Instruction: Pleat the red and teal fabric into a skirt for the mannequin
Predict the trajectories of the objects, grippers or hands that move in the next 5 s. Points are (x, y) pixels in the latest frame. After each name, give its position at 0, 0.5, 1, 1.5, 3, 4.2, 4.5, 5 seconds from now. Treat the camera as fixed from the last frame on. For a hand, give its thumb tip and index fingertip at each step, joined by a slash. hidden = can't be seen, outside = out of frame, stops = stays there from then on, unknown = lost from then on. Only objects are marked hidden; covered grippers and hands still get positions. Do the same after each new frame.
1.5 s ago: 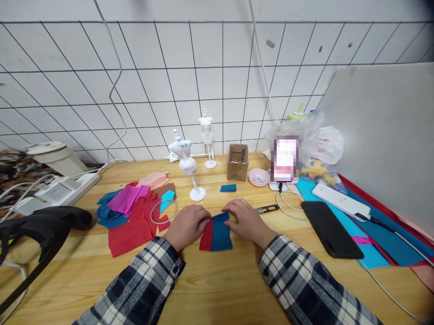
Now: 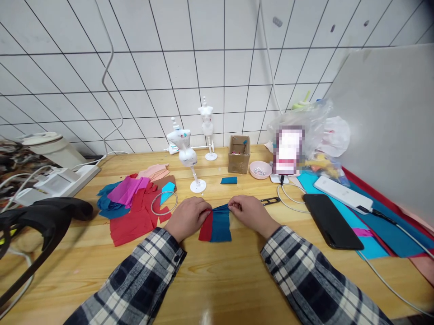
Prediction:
red and teal fabric piece: (216, 224) (216, 226) (216, 228) (216, 228) (217, 236) (214, 210) (214, 210) (218, 211)
left hand: (209, 211)/(211, 212) (209, 212)/(210, 212) (204, 215)/(211, 214) (217, 214)/(212, 213) (216, 220)/(213, 223) (213, 220)/(211, 219) stops
right hand: (231, 208)/(229, 209) (226, 216)/(221, 200) (229, 213)/(224, 216) (227, 208)/(223, 201) (221, 220)/(217, 220) (220, 218)/(218, 215) (221, 219)/(218, 220) (226, 220)/(226, 220)

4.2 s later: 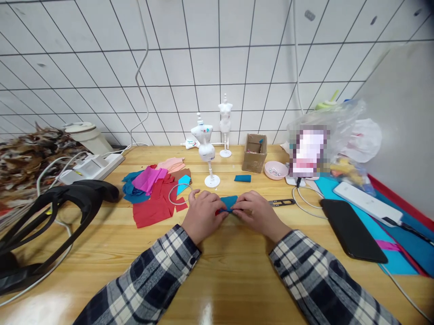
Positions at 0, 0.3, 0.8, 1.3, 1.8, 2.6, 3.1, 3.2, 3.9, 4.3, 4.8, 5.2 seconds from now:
red and teal fabric piece: (229, 204) (228, 204) (232, 205) (233, 206) (232, 205) (235, 206) (234, 205) (234, 204) (232, 205) (229, 223) stops
left hand: (227, 213)/(226, 212) (227, 215)/(226, 215) (226, 214)/(225, 214) (225, 210)/(222, 212) (234, 218)/(234, 222) (233, 217)/(233, 219) (233, 215)/(232, 217) (233, 215)/(232, 217) (234, 213)/(234, 201) (224, 203)/(223, 191) (226, 210)/(225, 211) (228, 210)/(227, 211)
right hand: (235, 212)/(232, 209) (235, 214)/(232, 214) (240, 215)/(239, 215) (241, 213)/(242, 216) (242, 214)/(240, 216) (240, 220)/(241, 217) (240, 219)/(242, 218) (240, 216)/(242, 218) (243, 207)/(239, 206) (240, 216)/(237, 217) (247, 205)/(242, 201) (239, 212)/(236, 209)

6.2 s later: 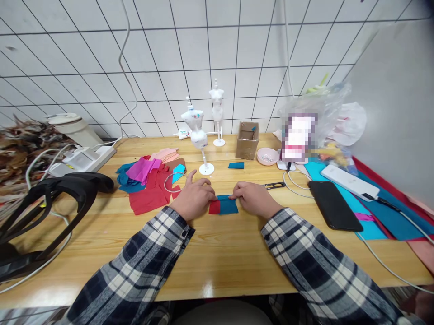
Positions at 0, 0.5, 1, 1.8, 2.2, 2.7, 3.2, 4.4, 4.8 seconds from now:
red and teal fabric piece: (223, 205) (221, 203) (219, 202) (216, 199) stops
thin white tape roll: (176, 182) (176, 182) (176, 182) (176, 182) (174, 175) (180, 174) (207, 189) (206, 189) (210, 198)
left hand: (210, 199)/(217, 203) (214, 196)/(216, 194) (215, 193)/(214, 195) (180, 190)/(181, 190) (179, 182)/(179, 179) (189, 181)/(194, 173) (216, 204)/(224, 196) (215, 202)/(218, 201) (214, 200)/(216, 211)
right hand: (238, 196)/(231, 200) (233, 197)/(228, 186) (230, 195)/(227, 194) (239, 183)/(234, 182) (238, 184)/(233, 184) (235, 181)/(231, 176) (220, 198)/(218, 186) (222, 194)/(220, 191) (222, 202)/(217, 203)

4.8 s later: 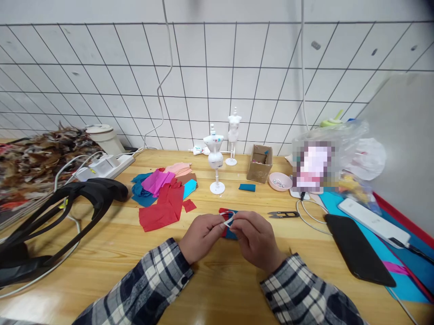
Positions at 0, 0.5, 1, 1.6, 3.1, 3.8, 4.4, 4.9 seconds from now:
thin white tape roll: (225, 223) (172, 185) (190, 199) (192, 202) stops
small white strip of tape: hidden (238, 221) (233, 218) (229, 225) (227, 220) (225, 221) (227, 222) (249, 210)
left hand: (227, 224)/(227, 236) (176, 188)/(180, 200) (214, 213)/(211, 209) (230, 225)/(228, 230) (227, 224)/(226, 226) (225, 222)/(223, 227) (226, 225)/(224, 232) (226, 232)/(228, 236)
right hand: (236, 229)/(231, 229) (246, 222)/(242, 224) (238, 217)/(238, 221) (232, 222)/(233, 225) (231, 222)/(228, 225) (228, 227)/(224, 223) (231, 226)/(229, 227) (251, 208)/(256, 213)

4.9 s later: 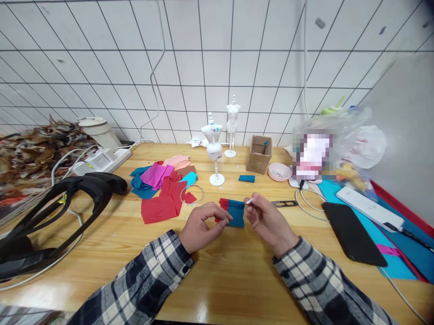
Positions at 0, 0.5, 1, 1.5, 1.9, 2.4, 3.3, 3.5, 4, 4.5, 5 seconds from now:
small white strip of tape: (248, 200) (263, 147) hidden hidden hidden hidden hidden hidden hidden hidden hidden
left hand: (226, 222)/(228, 226) (218, 215)/(217, 219) (219, 215)/(219, 219) (219, 215)/(220, 219) (219, 215)/(221, 217) (222, 218)/(226, 220) (224, 212)/(227, 212) (224, 214)/(228, 213) (228, 207)/(230, 201) (235, 208)/(234, 199) (238, 209)/(234, 203)
right hand: (250, 199)/(255, 203) (269, 148)/(264, 146) (270, 153)/(268, 147) (255, 172)/(252, 163) (232, 211)/(225, 206) (225, 214)/(222, 216) (229, 215)/(223, 208) (230, 214)/(225, 211) (251, 192)/(246, 193) (241, 208)/(246, 179) (245, 206)/(244, 181)

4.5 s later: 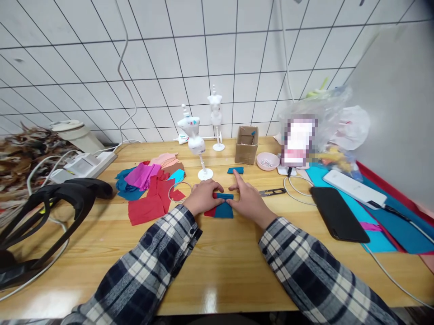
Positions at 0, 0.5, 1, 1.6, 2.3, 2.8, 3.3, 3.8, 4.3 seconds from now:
red and teal fabric piece: (221, 207) (221, 210) (221, 211) (222, 211) (223, 213) (223, 210) (217, 209) (213, 208) (213, 204)
left hand: (223, 201)/(222, 192) (226, 202)/(222, 197) (225, 202)/(222, 198) (224, 202)/(222, 199) (224, 204)/(224, 201) (225, 200)/(227, 198) (219, 195)/(219, 196) (218, 193)/(216, 194) (219, 191)/(217, 191)
right hand: (229, 200)/(232, 171) (232, 198)/(231, 173) (230, 199)/(230, 174) (230, 202)/(227, 178) (231, 201)/(226, 179) (232, 199)/(229, 177) (229, 196)/(225, 187) (228, 201)/(216, 193) (230, 201)/(216, 191)

